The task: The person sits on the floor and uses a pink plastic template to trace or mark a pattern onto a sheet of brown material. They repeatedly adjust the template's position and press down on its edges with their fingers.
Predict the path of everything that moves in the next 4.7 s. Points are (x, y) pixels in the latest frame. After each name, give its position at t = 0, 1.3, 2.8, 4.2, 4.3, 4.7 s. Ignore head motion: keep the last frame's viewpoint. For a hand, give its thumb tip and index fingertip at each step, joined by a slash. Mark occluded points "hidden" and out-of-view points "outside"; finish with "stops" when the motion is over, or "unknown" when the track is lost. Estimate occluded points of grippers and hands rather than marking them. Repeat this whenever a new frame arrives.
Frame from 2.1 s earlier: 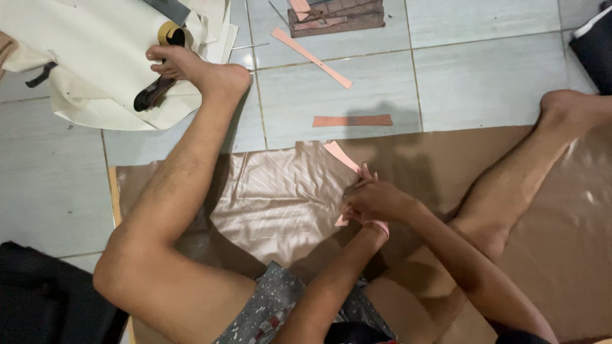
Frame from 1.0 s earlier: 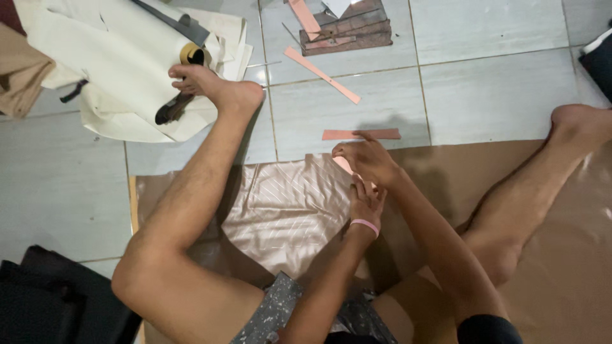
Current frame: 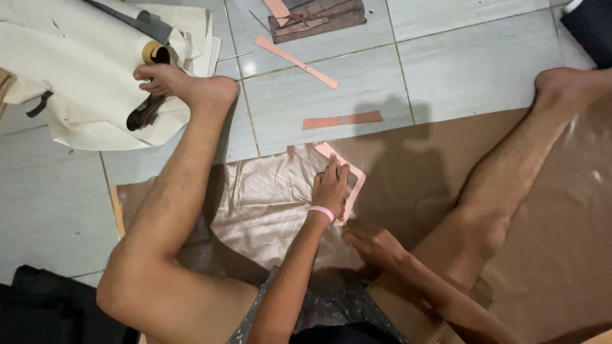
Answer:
pink V-shaped template: (361, 177) (373, 177) (373, 177) (366, 170) (361, 172) (350, 164)
left hand: (340, 206)/(346, 166) (351, 218)/(348, 159) (351, 219)/(349, 158) (369, 211)/(384, 190) (369, 211)/(384, 189) (377, 195)/(381, 178)
right hand: (360, 240)/(347, 237) (362, 215)/(375, 173) (361, 216)/(376, 172) (362, 212)/(357, 210) (379, 188)/(366, 186) (345, 150)/(337, 147)

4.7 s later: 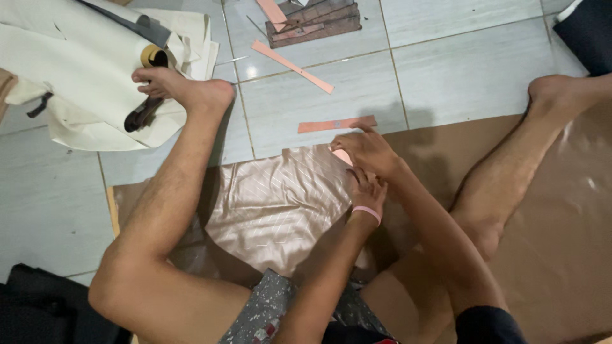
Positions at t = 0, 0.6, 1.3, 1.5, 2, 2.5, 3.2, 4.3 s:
pink V-shaped template: (350, 164) (372, 178) (375, 179) (375, 178) (373, 178) (365, 174) (364, 173) (355, 167)
left hand: (377, 196)/(381, 178) (363, 186)/(358, 164) (354, 198)/(354, 168) (354, 217)/(352, 176) (348, 209)/(352, 171) (340, 213)/(339, 153) (339, 216)/(338, 154) (359, 190)/(363, 163)
right hand: (344, 150)/(336, 148) (356, 152)/(348, 146) (367, 236)/(357, 232) (380, 228)/(369, 223) (374, 192)/(389, 165) (351, 212)/(370, 172) (351, 210)/(369, 171) (367, 190)/(378, 167)

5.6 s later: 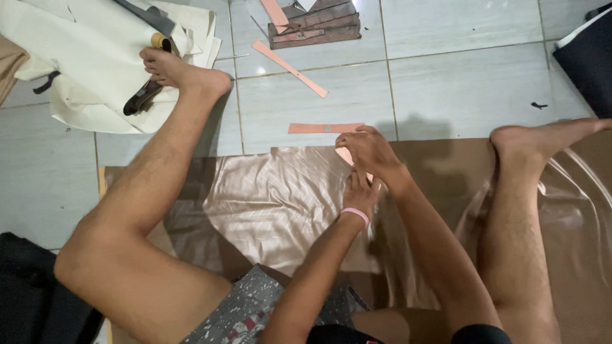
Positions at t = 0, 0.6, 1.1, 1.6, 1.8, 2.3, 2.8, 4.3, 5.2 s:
pink V-shaped template: (366, 177) (376, 184) (374, 179) (377, 179) (376, 181) (376, 176) (395, 187) (378, 189) (368, 190)
left hand: (368, 197)/(373, 168) (363, 200)/(372, 172) (353, 219)/(366, 173) (351, 218)/(368, 173) (351, 221)/(373, 175) (352, 219)/(375, 174) (284, 229)/(277, 203) (211, 298)/(201, 304) (339, 230)/(342, 171)
right hand: (350, 158)/(339, 146) (358, 149)/(355, 141) (386, 202)/(380, 186) (366, 235)/(353, 230) (379, 234)/(365, 224) (432, 183)/(430, 179) (373, 219)/(400, 183) (361, 213)/(386, 185) (352, 227)/(375, 192)

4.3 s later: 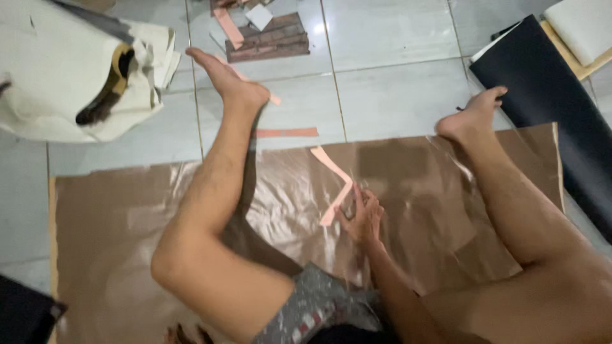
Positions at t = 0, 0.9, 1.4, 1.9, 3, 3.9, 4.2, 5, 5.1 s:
pink V-shaped template: (349, 183) (340, 183) (342, 184) (341, 183) (324, 172) (329, 171) (343, 183) (343, 178) (345, 177)
left hand: (187, 304)/(176, 311) (315, 222)/(317, 166) (317, 222)/(318, 167) (317, 224)/(318, 167) (329, 206)/(341, 179) (339, 201)/(346, 177) (334, 186)/(332, 163) (323, 211)/(332, 164) (322, 216)/(330, 166)
right hand: (335, 206)/(356, 179) (328, 219)/(347, 185) (326, 218)/(347, 184) (326, 219)/(347, 185) (328, 197)/(320, 178) (316, 155)/(304, 150) (320, 152)/(309, 146) (352, 236)/(330, 224) (332, 243)/(318, 237)

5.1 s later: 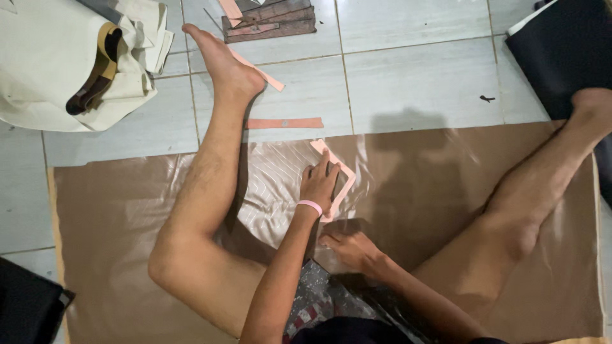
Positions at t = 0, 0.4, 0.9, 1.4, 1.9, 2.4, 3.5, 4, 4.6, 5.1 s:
pink V-shaped template: (351, 177) (350, 177) (353, 177) (368, 178) (366, 177) (366, 177) (366, 177) (347, 164) (351, 168) (359, 169)
left hand: (327, 216)/(337, 165) (328, 217)/(344, 171) (331, 223)/(349, 178) (341, 215)/(343, 158) (338, 220)/(341, 157) (337, 219)/(341, 156) (338, 222)/(344, 162) (336, 212)/(358, 182) (334, 214)/(363, 177) (361, 188)/(366, 161)
right hand: (336, 244)/(321, 238) (351, 225)/(337, 217) (380, 180)/(373, 173) (352, 213)/(373, 175) (349, 213)/(370, 175) (349, 215)/(370, 175) (350, 214)/(370, 176) (344, 186)/(341, 172) (357, 190)/(352, 185) (340, 140)/(330, 138)

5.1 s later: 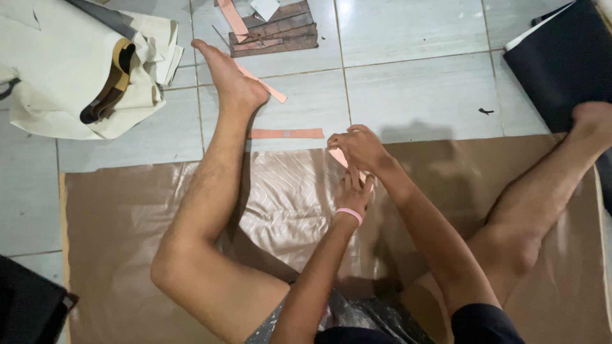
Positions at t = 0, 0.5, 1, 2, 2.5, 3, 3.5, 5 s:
pink V-shaped template: (361, 177) (368, 183) (371, 182) (380, 181) stops
left hand: (364, 195)/(369, 169) (349, 201)/(361, 168) (348, 222)/(363, 174) (361, 217)/(372, 167) (352, 221)/(355, 158) (351, 220)/(357, 157) (351, 220)/(357, 158) (368, 202)/(370, 168)
right hand: (343, 148)/(333, 146) (359, 153)/(353, 145) (361, 234)/(351, 222) (375, 211)/(392, 184) (359, 217)/(381, 180) (358, 219)/(382, 179) (359, 219)/(382, 180) (370, 209)/(383, 178)

